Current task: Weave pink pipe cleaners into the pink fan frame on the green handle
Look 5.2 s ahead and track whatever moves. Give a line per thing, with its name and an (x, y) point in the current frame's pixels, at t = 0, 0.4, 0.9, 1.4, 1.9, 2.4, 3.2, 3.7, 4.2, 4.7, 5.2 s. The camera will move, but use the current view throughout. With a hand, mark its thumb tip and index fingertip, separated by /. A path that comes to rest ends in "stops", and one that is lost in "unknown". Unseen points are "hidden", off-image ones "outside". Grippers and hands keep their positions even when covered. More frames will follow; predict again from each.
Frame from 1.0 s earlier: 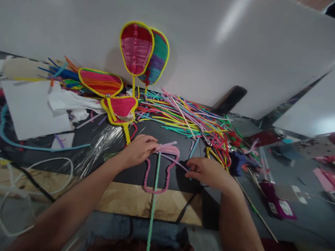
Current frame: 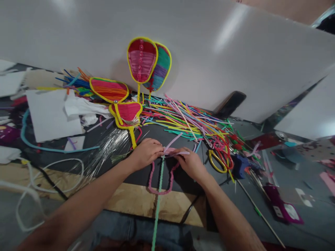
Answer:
light pink-lilac pipe cleaner: (167, 153) (166, 149) (166, 150) (168, 150) (168, 147) (168, 149) (167, 147) (167, 149) (166, 151) (164, 146) (164, 146)
left hand: (163, 153)/(163, 154) (162, 150)/(163, 152) (163, 149)/(162, 151) (164, 150)/(164, 151) (165, 147)/(163, 148) (161, 154)/(163, 154) (161, 151)/(163, 150) (166, 150)/(163, 153) (162, 144)/(159, 148) stops
right hand: (176, 154)/(172, 154) (171, 152)/(168, 152) (170, 152)/(168, 154) (168, 153)/(165, 154) (169, 151)/(167, 152) (168, 151)/(165, 152) (167, 153)/(167, 143) (168, 151)/(165, 151) (172, 153)/(169, 155) (165, 155)/(164, 150) (166, 152)/(164, 149)

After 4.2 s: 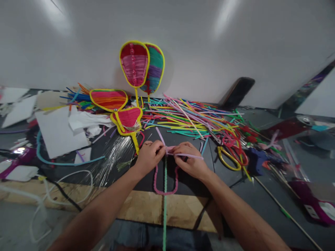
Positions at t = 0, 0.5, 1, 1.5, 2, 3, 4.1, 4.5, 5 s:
left hand: (165, 147)/(163, 151) (165, 146)/(163, 149) (165, 147)/(164, 149) (164, 146)/(163, 150) (156, 146)/(156, 141) unknown
right hand: (176, 156)/(173, 157) (170, 157)/(168, 152) (171, 154)/(168, 152) (172, 150)/(169, 151) (177, 153)/(175, 155) (177, 155)/(175, 157) (192, 145)/(188, 145) (174, 154)/(172, 155) (175, 153)/(173, 154)

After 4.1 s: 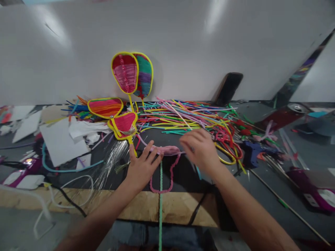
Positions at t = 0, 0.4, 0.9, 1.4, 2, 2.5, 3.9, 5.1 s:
pink fan frame with green handle: (161, 168) (162, 168) (162, 168) (163, 168) (163, 169) (163, 168) (163, 169) (165, 161)
left hand: (154, 161)/(165, 157) (152, 158)/(160, 155) (151, 158)/(158, 155) (153, 157)/(159, 156) (162, 163)/(161, 160) (156, 154)/(160, 153) (169, 177)/(166, 156) (165, 172)/(168, 150)
right hand: (182, 143)/(179, 143) (169, 154)/(168, 155) (170, 153)/(169, 154) (166, 155)/(165, 153) (166, 155)/(165, 153) (165, 154)/(164, 153) (182, 147)/(178, 148) (184, 151)/(181, 150)

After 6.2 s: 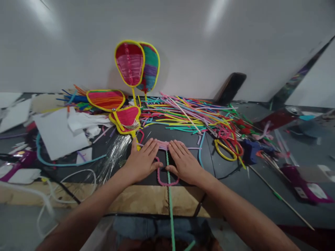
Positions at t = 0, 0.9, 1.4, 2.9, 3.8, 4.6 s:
light pink-lilac pipe cleaner: (164, 149) (163, 149) (163, 149) (173, 148) (173, 148) (179, 151)
left hand: (160, 161)/(161, 146) (148, 144)/(150, 145) (147, 147)/(152, 148) (171, 148)/(172, 143) (171, 149)/(171, 144) (178, 154)/(183, 143)
right hand: (166, 167)/(167, 146) (165, 167)/(167, 145) (165, 166)/(167, 145) (187, 144)/(181, 141) (186, 147)/(183, 145) (191, 152)/(187, 152)

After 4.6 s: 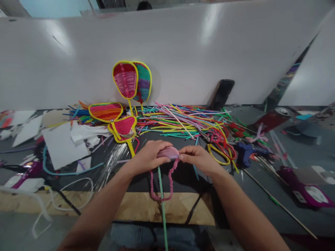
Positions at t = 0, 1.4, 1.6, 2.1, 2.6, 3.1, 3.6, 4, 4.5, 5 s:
pink fan frame with green handle: (160, 172) (156, 172) (156, 173) (159, 173) (159, 173) (159, 171) (159, 171) (173, 156) stops
light pink-lilac pipe cleaner: (169, 157) (168, 154) (169, 156) (171, 157) (170, 157) (170, 152) (172, 153) (171, 145) stops
left hand: (168, 160)/(173, 149) (166, 155)/(168, 144) (166, 156)/(168, 145) (167, 157)/(169, 145) (167, 155)/(168, 143) (167, 153)/(166, 142) (168, 154)/(169, 144) (144, 138)/(139, 126) (156, 141)/(156, 138) (152, 136)/(149, 138)
right hand: (179, 158)/(176, 158) (173, 156)/(170, 155) (171, 156)/(170, 158) (173, 154)/(173, 147) (168, 164)/(174, 141) (175, 151)/(172, 149) (175, 150)/(172, 155) (188, 139)/(186, 141) stops

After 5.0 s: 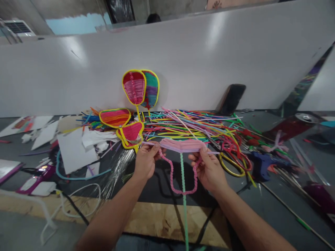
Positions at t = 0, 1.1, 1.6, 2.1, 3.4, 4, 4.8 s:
pink fan frame with green handle: (182, 164) (185, 192) (181, 189) (182, 186) (189, 189) (187, 187) (188, 184)
light pink-lilac pipe cleaner: (181, 151) (191, 187) (186, 183) (188, 180) (182, 166) (190, 178) (193, 177)
left hand: (161, 143)/(158, 144) (179, 159)/(174, 162) (177, 156)/(171, 154) (175, 155)/(177, 162) (181, 165)/(183, 164) (177, 158)/(175, 161) (181, 166)/(184, 163)
right hand: (201, 148)/(199, 150) (185, 169)/(181, 167) (180, 171)/(176, 169) (182, 167)/(180, 165) (182, 166)/(182, 164) (184, 167)/(181, 156) (185, 162)/(183, 153)

